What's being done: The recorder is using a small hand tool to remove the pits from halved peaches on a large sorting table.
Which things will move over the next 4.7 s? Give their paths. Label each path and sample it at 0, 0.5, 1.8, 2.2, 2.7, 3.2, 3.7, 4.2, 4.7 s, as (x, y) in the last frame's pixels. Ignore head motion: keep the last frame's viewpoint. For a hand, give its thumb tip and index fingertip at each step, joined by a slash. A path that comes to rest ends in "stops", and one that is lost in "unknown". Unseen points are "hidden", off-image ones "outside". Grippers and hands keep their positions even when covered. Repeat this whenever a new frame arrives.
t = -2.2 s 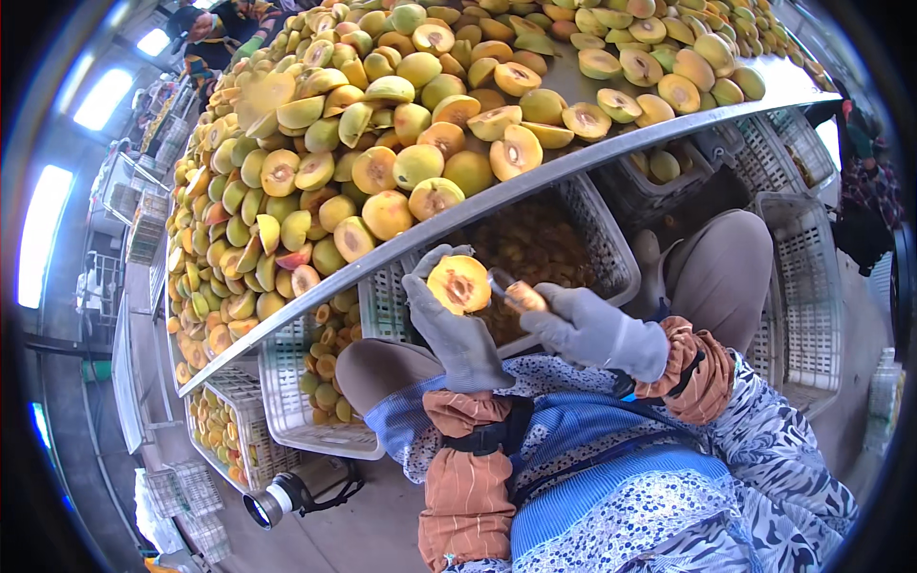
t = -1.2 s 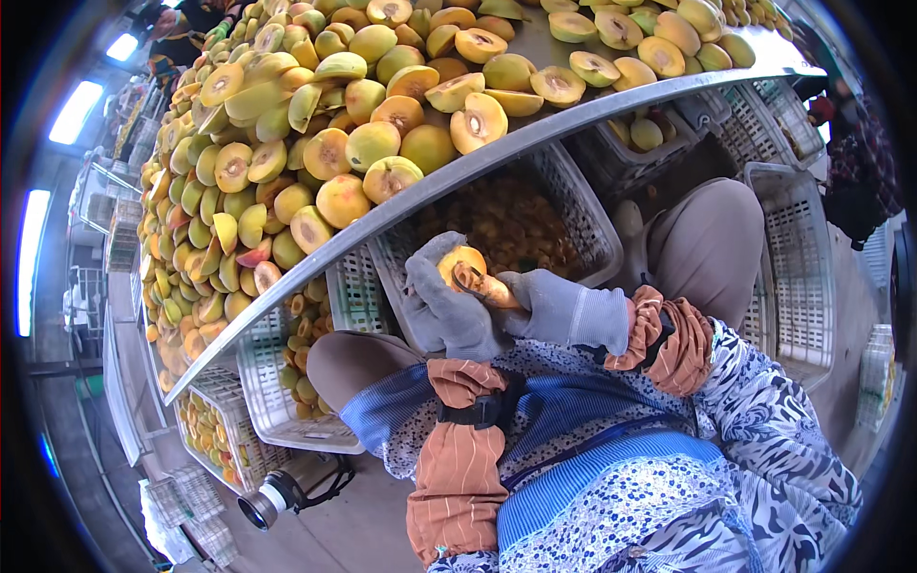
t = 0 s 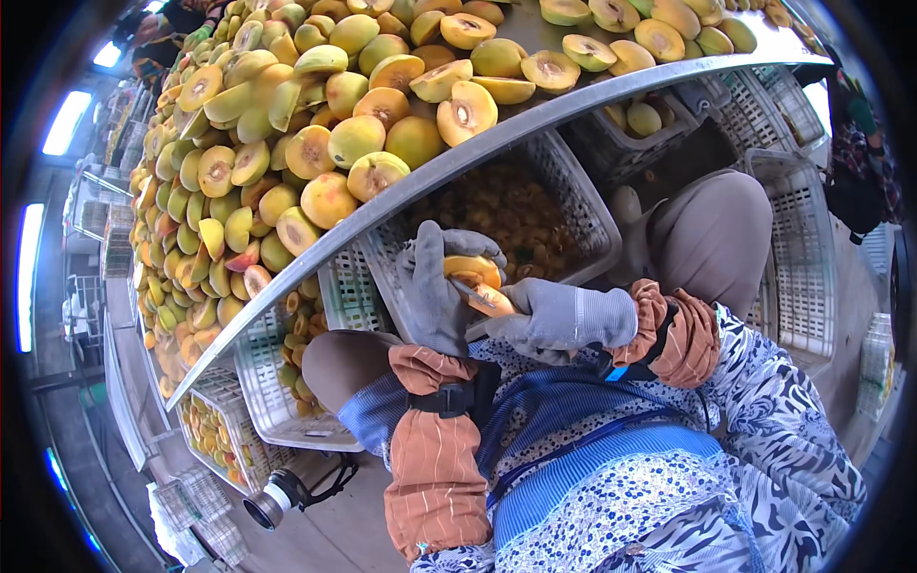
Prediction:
wooden-handled pitting tool: (486, 298) (498, 284) (510, 243) (467, 281) (473, 279) (479, 271) (485, 264) (481, 266) (484, 277)
yellow-green peach half: (377, 176) (377, 176) (316, 255) (420, 272) (440, 271) (448, 255) (460, 246) (458, 248) (463, 264)
left hand: (424, 233)/(474, 252) (436, 221)/(476, 243) (277, 254)/(287, 226) (349, 273)/(400, 235) (373, 271)/(431, 237) (383, 254)/(439, 231) (404, 223)/(454, 225) (407, 225)/(455, 226) (421, 204)/(470, 235)
right hand: (493, 337)/(508, 343) (507, 315)/(540, 323) (518, 272)/(520, 272) (474, 314)/(488, 296) (484, 317)/(491, 289) (486, 313)/(480, 285) (487, 305)/(479, 286) (481, 305)/(473, 293) (485, 311)/(477, 300)

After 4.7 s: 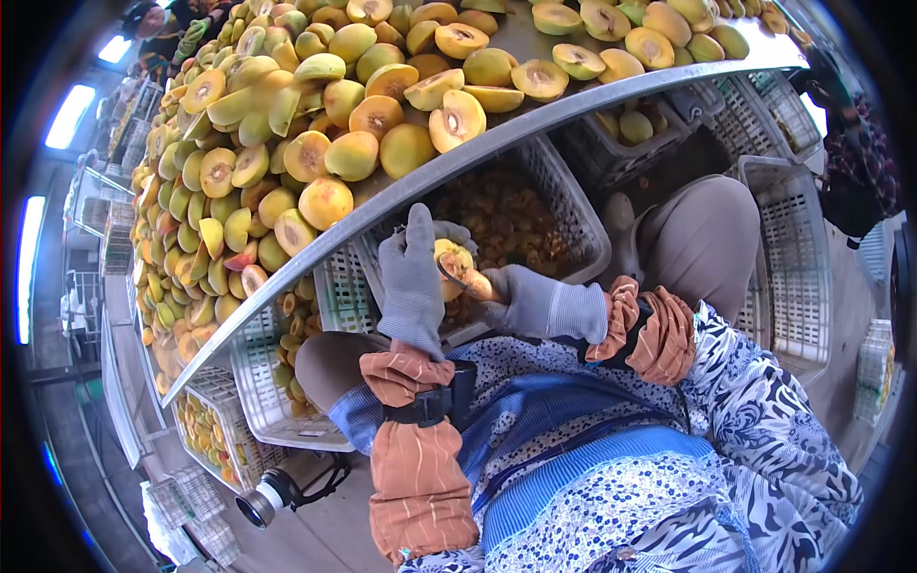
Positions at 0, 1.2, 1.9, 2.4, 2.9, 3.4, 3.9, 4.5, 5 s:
wooden-handled pitting tool: (473, 281) (479, 289) (498, 264) (492, 264) (490, 247) (460, 275) (457, 278) (467, 290) (471, 308)
yellow-green peach half: (451, 266) (459, 258) (417, 264) hidden hidden hidden hidden hidden hidden
yellow peach half: (325, 202) (325, 202) (325, 202) (325, 202) (282, 244) (420, 269) (432, 269) (440, 276) (452, 283)
left hand: (412, 208)/(459, 239) (411, 228)/(456, 237) (368, 239)/(423, 237) (301, 225)/(270, 229) (279, 261)/(281, 221) (371, 265)/(402, 244) (391, 264)/(419, 247) (381, 267)/(423, 249) (435, 246)/(468, 263)
right hand: (473, 314)/(465, 303) (487, 326)/(492, 321) (513, 289)/(544, 306) (499, 284)/(514, 269) (490, 277)/(495, 267) (469, 305)/(481, 287) (461, 303)/(470, 282) (469, 318)/(474, 316) (476, 331)/(494, 344)

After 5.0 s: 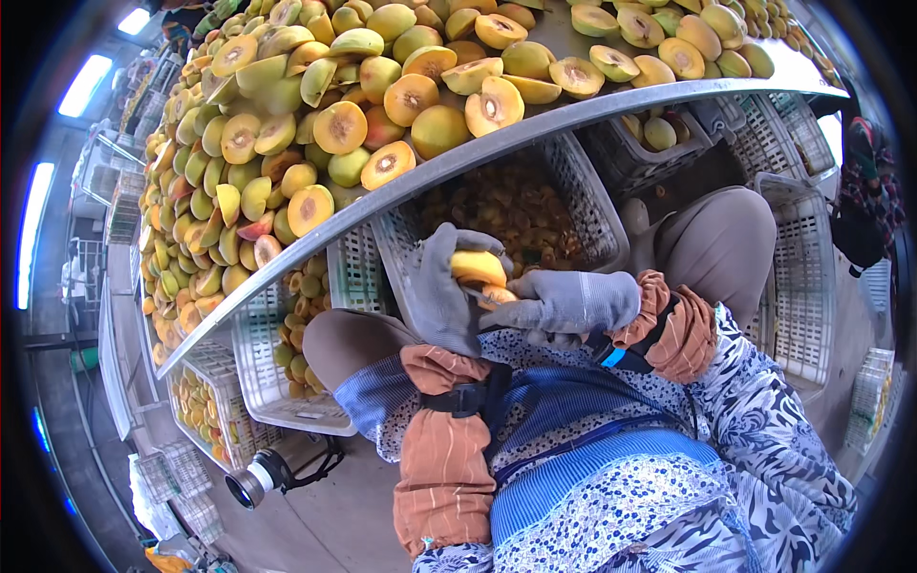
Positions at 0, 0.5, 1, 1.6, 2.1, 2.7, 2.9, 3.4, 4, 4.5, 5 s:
wooden-handled pitting tool: (493, 295) (536, 252) (515, 252) (488, 268) (488, 273) (490, 264) (491, 267) (486, 271) (489, 278) (488, 287) (501, 279)
yellow peach half: (477, 268) (289, 348) hidden hidden hidden hidden hidden hidden hidden hidden hidden
yellow-green peach half: (388, 165) (388, 165) (400, 144) (447, 252) (459, 254) (470, 239) (476, 239) (468, 247) (487, 248) (479, 255) (491, 251)
left hand: (463, 229)/(494, 249) (256, 336)/(255, 332) (413, 154)/(379, 168) (383, 249)/(434, 226) (393, 249)/(449, 232) (410, 226)/(463, 221) (430, 207)/(478, 227) (405, 232)/(460, 217) (430, 210)/(482, 229) (418, 221)/(484, 236) (429, 221)/(483, 226)
right hand: (497, 318)/(512, 333) (539, 269)/(552, 260) (521, 276)/(535, 263) (496, 296)/(500, 281) (496, 303)/(497, 280) (489, 294)/(484, 280) (499, 299)/(493, 285) (484, 299)/(485, 288) (497, 307)/(499, 290) (492, 318)/(497, 321) (503, 310)/(507, 291)

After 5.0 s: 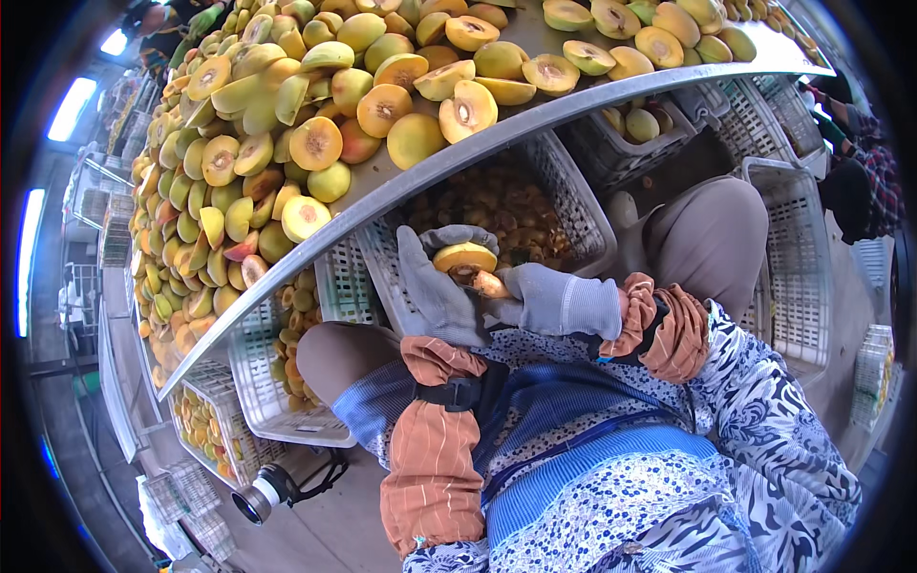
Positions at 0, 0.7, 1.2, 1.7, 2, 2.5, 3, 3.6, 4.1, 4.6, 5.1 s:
wooden-handled pitting tool: (486, 284) (482, 296) (481, 300) (500, 251) (533, 221) (499, 247) (500, 237) (477, 257) (480, 266) (483, 285) (481, 280)
yellow-green peach half: (466, 261) (466, 272) (462, 274) (449, 240) (342, 314) hidden hidden hidden hidden hidden hidden
yellow peach half: (305, 219) (305, 219) (305, 219) (305, 219) (305, 219) (312, 215) (368, 247) (441, 249) (453, 257) (462, 265) (463, 255)
left hand: (407, 231)/(462, 232) (422, 219)/(477, 250) (398, 240)/(456, 249) (378, 213)/(447, 206) (285, 320)/(333, 286) (315, 213)/(284, 223) (348, 252)/(353, 223) (422, 253)/(420, 227) (417, 253)/(438, 231) (436, 234)/(473, 239) (438, 227)/(469, 230)
right hand: (489, 315)/(493, 295) (484, 322)/(486, 315) (480, 328)/(500, 340) (511, 284)/(548, 301) (531, 252)/(544, 246) (502, 274)/(510, 255) (502, 263)/(510, 254) (486, 287)/(489, 268) (484, 294)/(480, 273) (491, 317)/(489, 296) (483, 311)/(478, 299)

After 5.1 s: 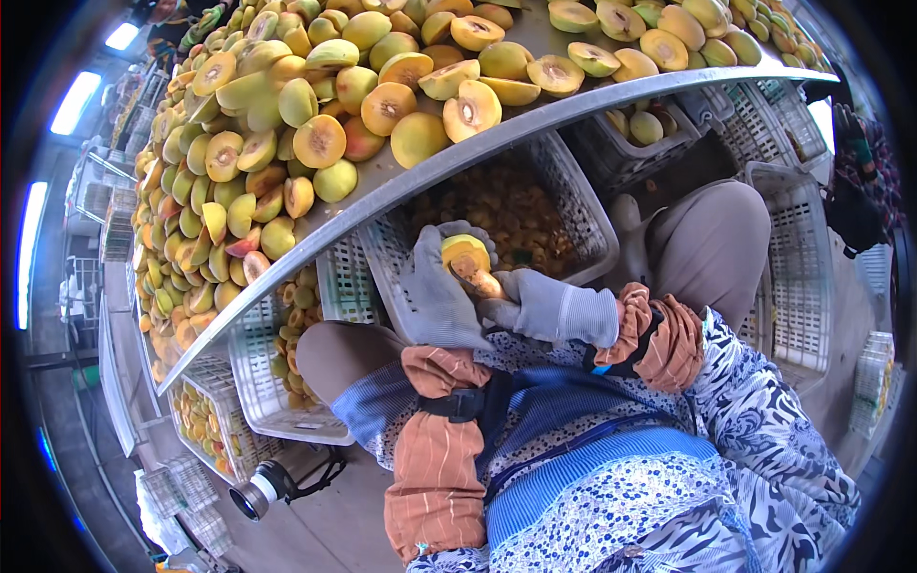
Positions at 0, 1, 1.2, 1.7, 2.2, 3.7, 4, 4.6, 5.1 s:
wooden-handled pitting tool: (481, 282) (478, 299) (478, 293) (477, 292) (479, 299) (500, 259) (491, 255) (485, 270) (490, 279)
yellow-green peach half: (241, 213) (241, 213) (241, 213) (241, 213) (241, 213) (230, 219) (326, 239) (454, 258) (462, 268)
left hand: (439, 228)/(470, 232) (442, 228)/(478, 255) (429, 226)/(480, 246) (420, 223)/(472, 238) (426, 235)/(476, 251) (248, 220)/(235, 205) (285, 252)/(315, 213) (391, 250)/(449, 231) (409, 233)/(467, 240)
right hand: (483, 313)/(478, 301) (474, 329)/(480, 335) (475, 317)/(487, 329) (469, 314)/(474, 329) (480, 330)/(503, 345) (498, 269)/(507, 288) (490, 280)/(494, 287) (493, 302)/(499, 282) (495, 308)/(495, 285)

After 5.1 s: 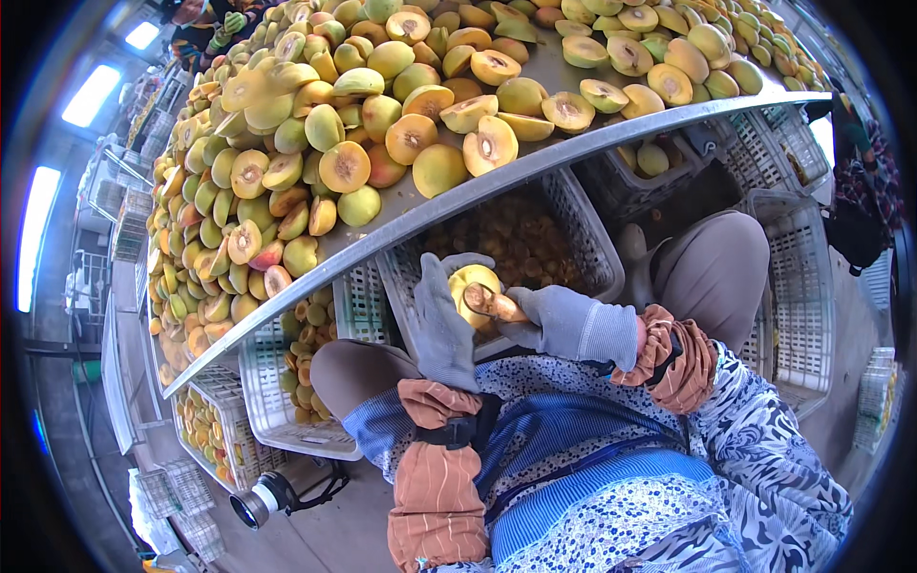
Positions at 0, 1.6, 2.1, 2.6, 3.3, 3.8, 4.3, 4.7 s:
wooden-handled pitting tool: (500, 305) (534, 275) (517, 288) (496, 293) (491, 295) (491, 291) (490, 312) (484, 311)
yellow-green peach half: (474, 294) (450, 269) hidden hidden hidden hidden hidden hidden
yellow peach half: hidden hidden hidden (332, 265) (468, 283) (470, 274) (472, 293) (461, 296)
left hand: (425, 259)/(479, 267) (387, 249)/(450, 245) (219, 252)/(214, 262) (329, 243)/(312, 232) (408, 285)/(456, 260) (413, 273)/(459, 255) (422, 240)/(479, 269) (414, 242)/(474, 272)
right hand: (504, 332)/(504, 310) (531, 290)/(538, 287) (516, 308)/(523, 304) (501, 323)/(505, 318) (498, 324)/(500, 308) (488, 323)/(487, 312) (492, 345)/(487, 331) (484, 311)/(481, 321)

